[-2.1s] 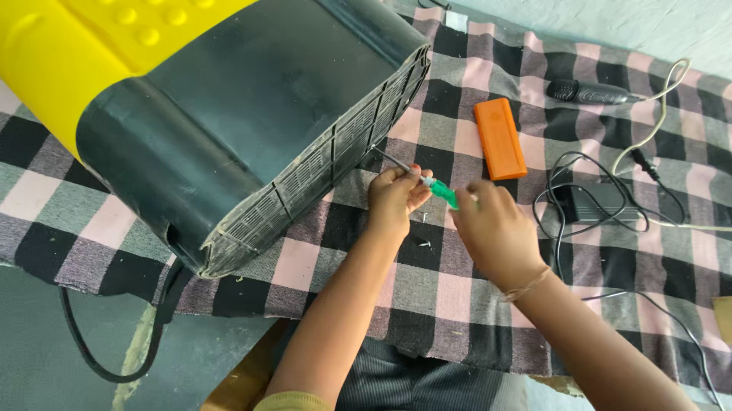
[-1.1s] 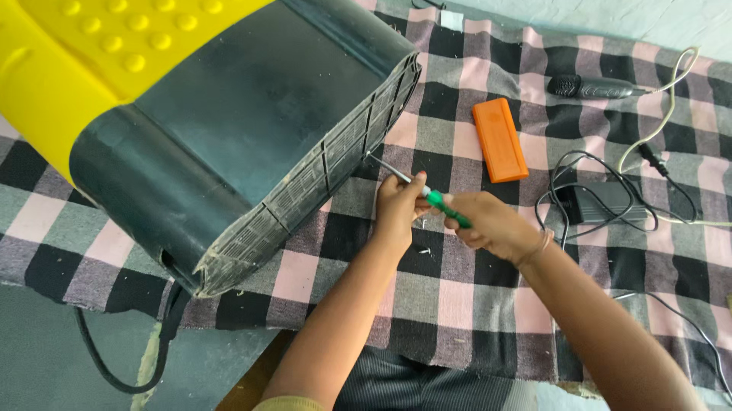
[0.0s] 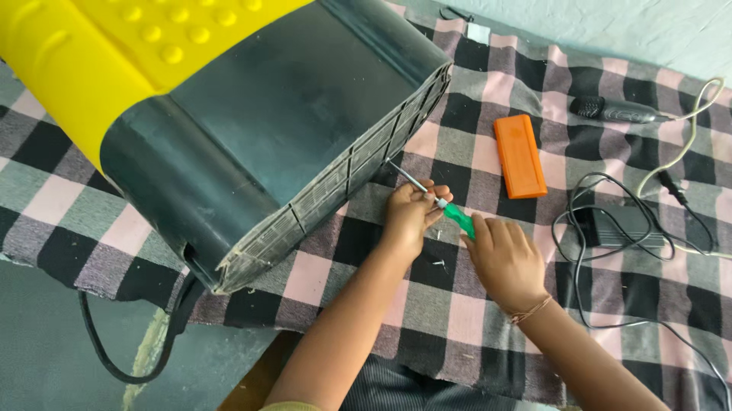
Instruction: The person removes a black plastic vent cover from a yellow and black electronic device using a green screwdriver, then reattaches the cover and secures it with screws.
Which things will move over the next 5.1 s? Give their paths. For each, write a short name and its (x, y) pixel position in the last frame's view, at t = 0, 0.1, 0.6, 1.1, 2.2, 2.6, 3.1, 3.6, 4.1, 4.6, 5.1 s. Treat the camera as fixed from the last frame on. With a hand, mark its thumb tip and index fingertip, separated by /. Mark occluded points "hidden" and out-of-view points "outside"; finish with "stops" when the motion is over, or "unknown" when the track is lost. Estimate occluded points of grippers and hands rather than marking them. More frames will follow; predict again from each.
green-handled screwdriver: (447, 208) (445, 205) (449, 200) (448, 198) (445, 211) (442, 208) (445, 207) (445, 206) (433, 214) (435, 220) (437, 213)
left hand: (430, 190)/(433, 180) (429, 191)/(431, 183) (428, 185)/(429, 181) (419, 178)/(425, 182) (414, 181)/(416, 177) (414, 176)/(413, 175) (413, 175)/(416, 175) (410, 176)/(414, 174) (404, 178)/(411, 172) (405, 177)/(410, 172) (399, 180)/(407, 175)
right hand: (455, 237)/(474, 222) (454, 233)/(472, 218) (468, 219)/(479, 213) (467, 218)/(473, 224) (462, 243)/(479, 225) (459, 231)/(462, 236) (458, 232)/(472, 215) (469, 234)/(479, 215) (456, 237)/(450, 243) (446, 239)/(457, 231) (441, 238)/(457, 229)

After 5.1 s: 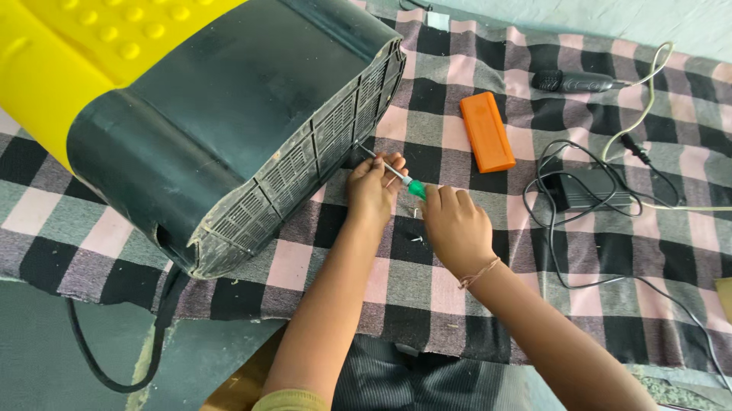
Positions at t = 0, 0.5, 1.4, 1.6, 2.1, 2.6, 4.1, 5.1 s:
green-handled screwdriver: (413, 185) (413, 189) (456, 199) (462, 210) (443, 247) (437, 251) (338, 289) (337, 286)
small silver screw: (414, 212) (414, 212) (414, 212) (409, 213) (367, 182) (363, 185) (270, 229) (270, 227)
left hand: (377, 160)/(384, 154) (378, 161)/(385, 156) (406, 202)/(405, 199) (404, 211)/(406, 196) (367, 185)/(375, 180) (364, 186)/(373, 180) (276, 232)/(283, 230) (264, 234)/(280, 221)
right hand: (416, 204)/(430, 195) (419, 195)/(431, 199) (461, 211)/(468, 207) (469, 227)/(471, 220) (453, 264)/(458, 250) (447, 266)/(456, 252) (354, 308)/(353, 287) (351, 306)/(352, 286)

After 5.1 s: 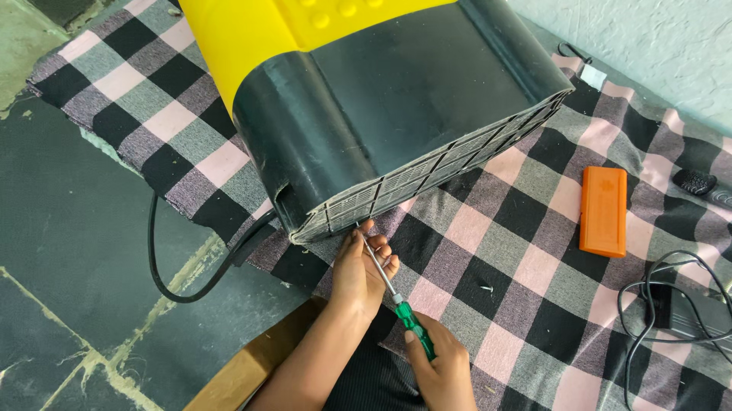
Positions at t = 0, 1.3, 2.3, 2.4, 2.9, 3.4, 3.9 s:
green-handled screwdriver: (401, 307) (401, 302) (398, 302) (397, 306) (398, 302) (411, 290) (390, 306)
left hand: (354, 230)/(372, 224) (370, 246)/(376, 243) (391, 278)/(392, 272) (392, 279)/(392, 276) (387, 281)/(394, 279) (400, 289)/(403, 285) (401, 289)/(392, 292)
right hand: (408, 333)/(414, 314) (410, 341)/(423, 314) (430, 319)/(410, 314) (420, 330)/(422, 315) (426, 325)/(417, 328) (451, 310)/(430, 323) (391, 351)/(410, 328)

